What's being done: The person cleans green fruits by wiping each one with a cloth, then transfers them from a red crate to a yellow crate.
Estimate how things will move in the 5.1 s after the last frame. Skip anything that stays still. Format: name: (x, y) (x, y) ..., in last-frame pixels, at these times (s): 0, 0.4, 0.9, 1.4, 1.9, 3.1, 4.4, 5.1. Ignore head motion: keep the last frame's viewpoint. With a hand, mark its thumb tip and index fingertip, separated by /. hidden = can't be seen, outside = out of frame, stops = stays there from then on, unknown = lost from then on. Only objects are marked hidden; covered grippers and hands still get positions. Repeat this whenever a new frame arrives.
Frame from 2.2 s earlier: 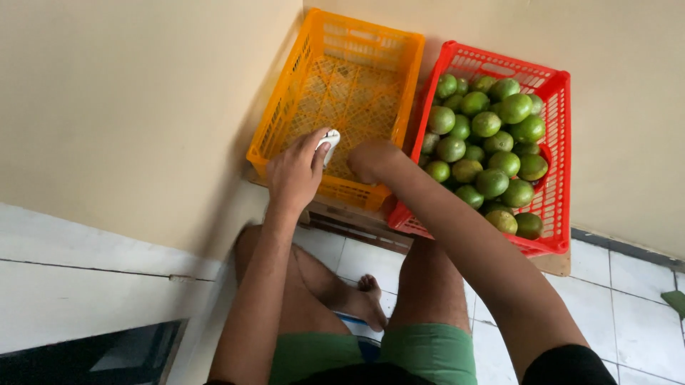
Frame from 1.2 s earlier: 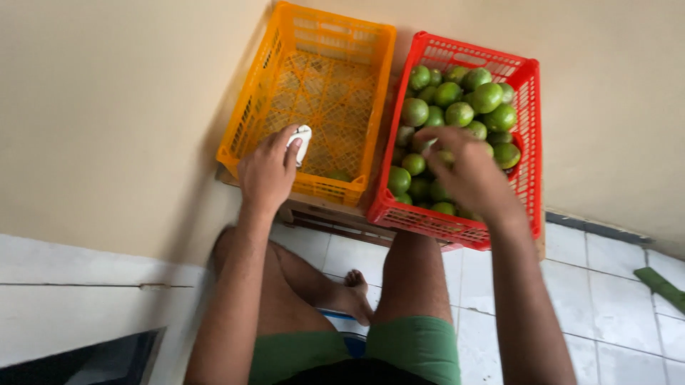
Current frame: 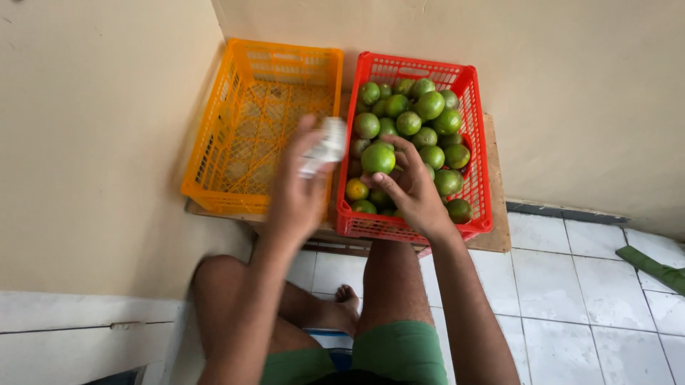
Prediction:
white cloth with black print: (326, 145) (354, 131) (380, 150) (401, 151) (413, 151) (416, 152) (413, 156) (409, 162)
bright green citrus fruit: (378, 159) (386, 161) (393, 162) (396, 154) (389, 156) (391, 158) (389, 161) (389, 163)
left hand: (327, 158)/(322, 127) (346, 146)/(350, 111) (371, 150)/(383, 131) (393, 166)/(392, 132) (389, 168)/(384, 136) (390, 177)/(383, 148) (389, 176)/(383, 154) (391, 176)/(383, 157)
right hand: (380, 174)/(382, 133) (380, 178)/(393, 139) (391, 178)/(401, 146) (424, 156)/(408, 138) (409, 163)/(408, 133) (406, 163)/(410, 129) (398, 169)/(402, 138) (390, 175)/(394, 144)

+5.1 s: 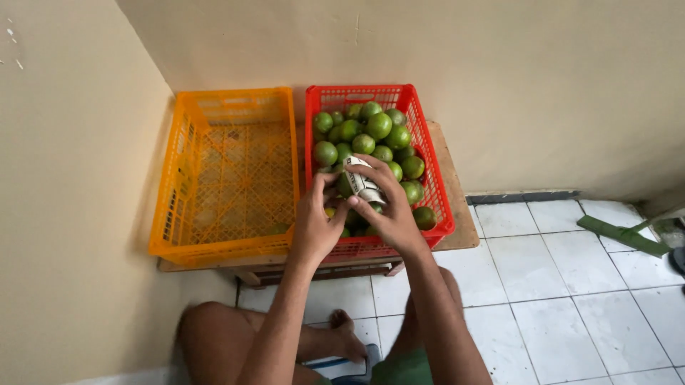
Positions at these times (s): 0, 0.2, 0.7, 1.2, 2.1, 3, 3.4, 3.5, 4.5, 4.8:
white cloth with black print: (363, 181) (370, 178) (362, 182) (363, 182) (370, 175) (378, 174) (372, 177) stops
left hand: (351, 196)/(341, 179) (354, 199)/(344, 181) (349, 198)/(341, 168) (350, 204)/(343, 174) (356, 202)/(344, 168) (364, 196)/(353, 166) (356, 199)/(349, 162) (356, 198)/(349, 164) stops
right hand: (348, 197)/(347, 167) (353, 188)/(352, 162) (350, 191)/(346, 160) (348, 192)/(344, 162) (363, 181)/(355, 156) (353, 195)/(367, 150) (355, 187)/(362, 152) stops

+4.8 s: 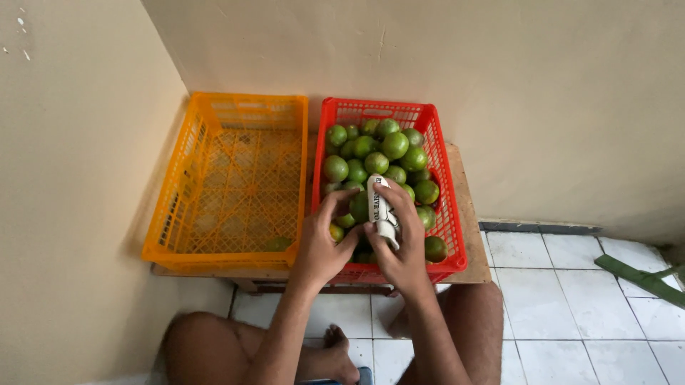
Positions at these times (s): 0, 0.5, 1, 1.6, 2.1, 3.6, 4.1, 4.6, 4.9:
white cloth with black print: (382, 211) (387, 203) (385, 208) (368, 209) (392, 201) (388, 209) (393, 203) (392, 202) (391, 212)
left hand: (367, 226)/(358, 191) (369, 224)/(353, 198) (363, 219)/(353, 183) (359, 220)/(351, 184) (381, 232)/(363, 189) (366, 229)/(356, 190) (372, 230)/(361, 193) (372, 226)/(363, 191) (371, 233)/(359, 199)
right hand: (364, 222)/(373, 184) (376, 212)/(379, 176) (371, 219)/(377, 184) (356, 221)/(358, 189) (377, 207)/(377, 182) (372, 214)/(375, 188) (385, 205)/(378, 183) (383, 207)/(378, 183) (380, 221)/(382, 190)

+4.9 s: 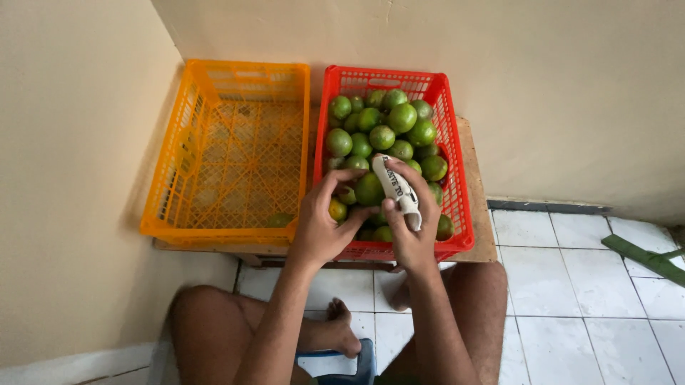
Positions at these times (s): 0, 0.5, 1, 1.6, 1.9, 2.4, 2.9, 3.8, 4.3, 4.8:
white cloth with black print: (398, 189) (388, 190) (377, 191) (394, 180) (394, 176) (380, 190) (375, 188) (383, 178) (391, 179) (386, 191)
bright green citrus fruit: (369, 189) (358, 184) (353, 181) (360, 181) (359, 183) (355, 182) (351, 184) (355, 180) (358, 181) (360, 187)
left hand: (376, 211)/(364, 175) (371, 203)/(349, 169) (360, 202)/(350, 163) (369, 199)/(355, 162) (369, 198)/(349, 166) (360, 199)/(353, 168) (365, 203)/(353, 166) (367, 200)/(348, 168) (370, 201)/(352, 163) (368, 208)/(360, 171)
right hand: (386, 198)/(388, 165) (368, 201)/(377, 163) (359, 203)/(362, 163) (373, 189)/(387, 148) (386, 182)/(384, 155) (377, 202)/(361, 170) (374, 205)/(365, 162) (378, 199)/(374, 153) (386, 189)/(379, 158) (364, 203)/(369, 164)

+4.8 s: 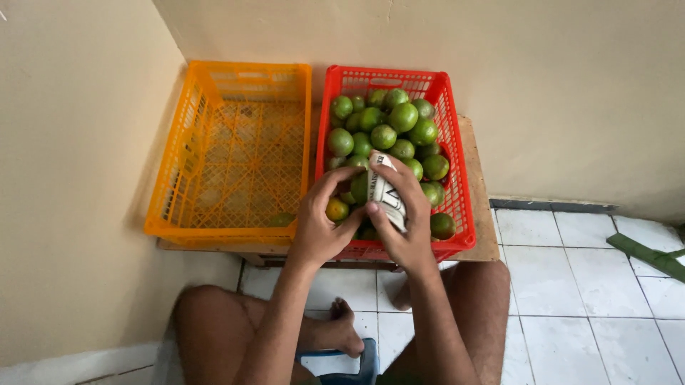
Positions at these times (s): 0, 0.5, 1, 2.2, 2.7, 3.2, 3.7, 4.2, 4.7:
white cloth with black print: (386, 189) (392, 184) (393, 187) (399, 184) (392, 189) (385, 192) (396, 184) (399, 180) (388, 185)
bright green citrus fruit: (361, 186) (364, 186) (359, 185) (366, 196) (354, 193) (347, 196) (364, 200) (296, 180) (238, 218)
left hand: (369, 206)/(361, 170) (372, 209)/(359, 172) (372, 202)/(360, 167) (374, 209)/(379, 173) (372, 206)/(355, 172) (364, 201)/(357, 165) (377, 212)/(365, 179) (336, 178)/(309, 154) (251, 218)/(252, 200)
right hand: (365, 201)/(370, 163) (385, 192)/(377, 158) (376, 190)/(374, 160) (389, 183)/(376, 159) (381, 196)/(373, 165) (368, 204)/(362, 169) (386, 186)/(376, 156) (399, 186)/(398, 152) (394, 187)/(392, 155)

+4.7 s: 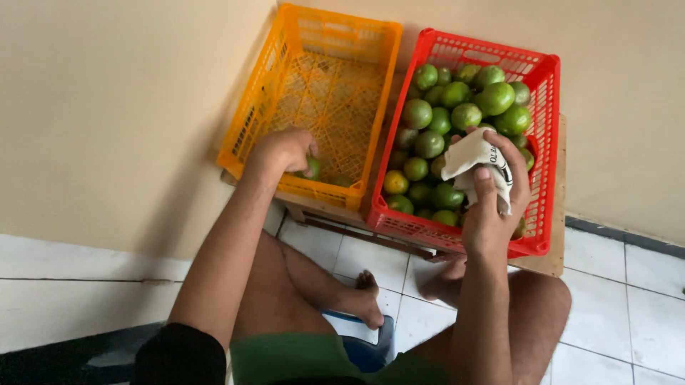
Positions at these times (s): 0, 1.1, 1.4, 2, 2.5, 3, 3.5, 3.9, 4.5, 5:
white cloth with black print: (477, 166) (492, 171) (531, 179) (535, 174) (518, 163) (508, 161) (507, 159) (493, 167) (502, 154) (482, 146)
bright green citrus fruit: (309, 168) (326, 183) (331, 176) stops
pale green citrus fruit: (416, 113) (416, 113) (416, 113) (422, 113) (489, 150) (366, 148) (405, 141) (468, 138) (445, 139) (459, 141)
left hand: (308, 176)/(310, 159) (317, 191)/(322, 173) (326, 157)/(326, 145) (409, 126)/(429, 98) (483, 171)/(502, 126) (370, 165)/(358, 130) (406, 156)/(397, 117) (465, 152)/(463, 111) (444, 142)/(436, 122) (460, 153)/(454, 117)
right hand: (485, 168)/(489, 135) (506, 169)/(513, 133) (544, 173)/(561, 147) (545, 168)/(568, 149) (506, 171)/(530, 143) (507, 167)/(534, 134) (517, 145)/(538, 130) (487, 178)/(517, 131) (545, 165)/(504, 156) (491, 150)/(498, 156)

